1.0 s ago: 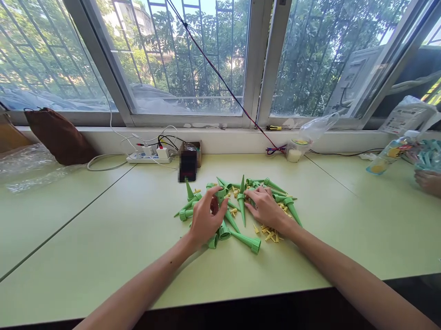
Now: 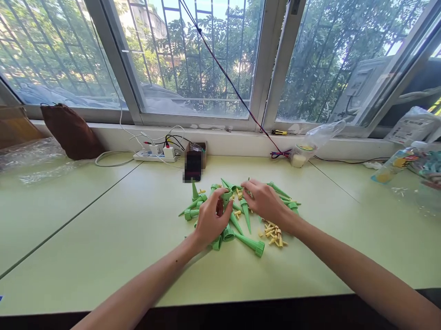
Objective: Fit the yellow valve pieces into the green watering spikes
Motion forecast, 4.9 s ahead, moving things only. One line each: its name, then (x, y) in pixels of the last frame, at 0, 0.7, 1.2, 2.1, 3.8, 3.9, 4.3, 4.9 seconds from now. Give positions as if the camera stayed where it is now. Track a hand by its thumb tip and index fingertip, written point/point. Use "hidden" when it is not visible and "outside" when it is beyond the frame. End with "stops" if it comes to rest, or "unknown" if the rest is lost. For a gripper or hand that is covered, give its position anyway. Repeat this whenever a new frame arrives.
right hand: (245, 191)/(242, 192) (228, 186)/(226, 185) (229, 186)/(227, 185) (235, 185)/(229, 185) unknown

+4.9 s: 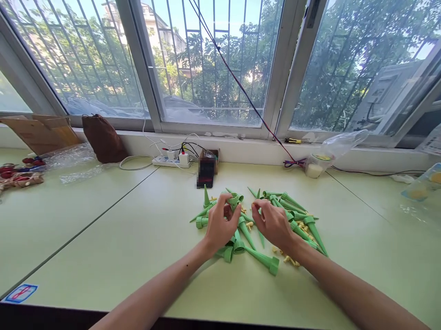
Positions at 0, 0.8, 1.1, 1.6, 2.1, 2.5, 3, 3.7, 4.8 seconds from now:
green watering spike: (232, 203) (238, 206) (237, 205) (236, 203) (239, 204) (241, 201) stops
left hand: (240, 204)/(235, 201) (239, 213)/(240, 214) (239, 211)/(239, 214) (239, 209)/(237, 214) (245, 210)/(239, 216) (242, 208)/(240, 214) (245, 209)/(240, 219) stops
right hand: (253, 205)/(252, 205) (248, 222)/(239, 214) (247, 222)/(237, 214) (248, 218)/(241, 211) (249, 214)/(245, 213) (249, 217)/(242, 209) (250, 215)/(243, 208) (252, 213)/(245, 207) (250, 214)/(245, 215)

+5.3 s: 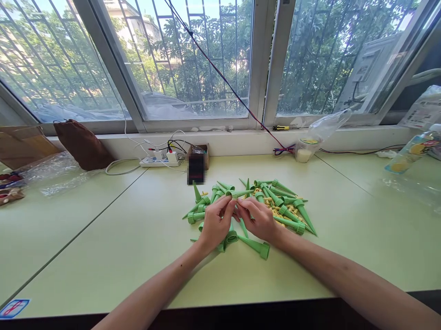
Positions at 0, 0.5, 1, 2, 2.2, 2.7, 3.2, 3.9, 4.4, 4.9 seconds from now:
green watering spike: (235, 194) (235, 194) (234, 194) (235, 194) (235, 194) (233, 193) (231, 199) (230, 200) (233, 200) (238, 205)
left hand: (235, 201)/(233, 214) (235, 201)/(235, 212) (236, 201)/(233, 213) (237, 204)/(236, 199) (231, 198)/(227, 195) (238, 203)/(233, 192) (239, 205)/(235, 201) (230, 194)/(227, 194) (233, 193)/(236, 193) (238, 201)/(236, 193)
right hand: (241, 208)/(236, 210) (243, 205)/(239, 206) (241, 206)/(239, 208) (246, 198)/(242, 200) (246, 199)/(240, 199) (245, 201)/(239, 202) (242, 202)/(237, 204) (241, 203)/(236, 205) (243, 202)/(239, 203) (246, 200)/(242, 201)

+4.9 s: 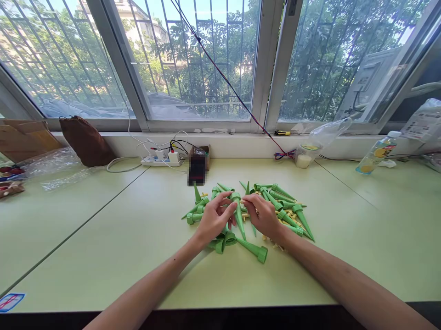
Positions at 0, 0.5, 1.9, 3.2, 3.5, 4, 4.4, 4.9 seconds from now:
left hand: (238, 203)/(235, 195) (237, 206)/(236, 196) (232, 204)/(233, 205) (236, 207)/(240, 201) (233, 201)/(231, 195) (235, 203)/(233, 193) (237, 207)/(236, 198) (237, 208)/(237, 199)
right hand: (246, 202)/(241, 204) (245, 204)/(240, 205) (245, 207)/(239, 204) (243, 205)/(242, 209) (245, 201)/(243, 205) (245, 205)/(243, 209) (247, 202)/(251, 212) (246, 202)/(252, 214)

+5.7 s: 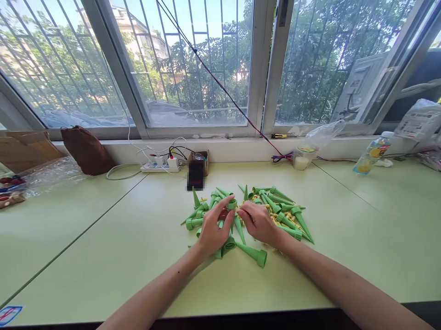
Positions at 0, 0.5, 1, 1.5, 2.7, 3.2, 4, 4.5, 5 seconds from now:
left hand: (233, 212)/(235, 198) (234, 214)/(236, 195) (238, 218)/(237, 195) (236, 217)/(236, 198) (233, 216)/(234, 199) (235, 216)/(234, 198) (233, 209)/(232, 210) (233, 209)/(233, 209) (233, 209)/(233, 205)
right hand: (240, 210)/(243, 220) (240, 211)/(239, 216) (239, 211)/(239, 217) (238, 213)/(239, 218) (237, 214)/(237, 217) (238, 211)/(237, 214) (240, 207)/(239, 212) (237, 206)/(243, 219) (238, 202)/(242, 216)

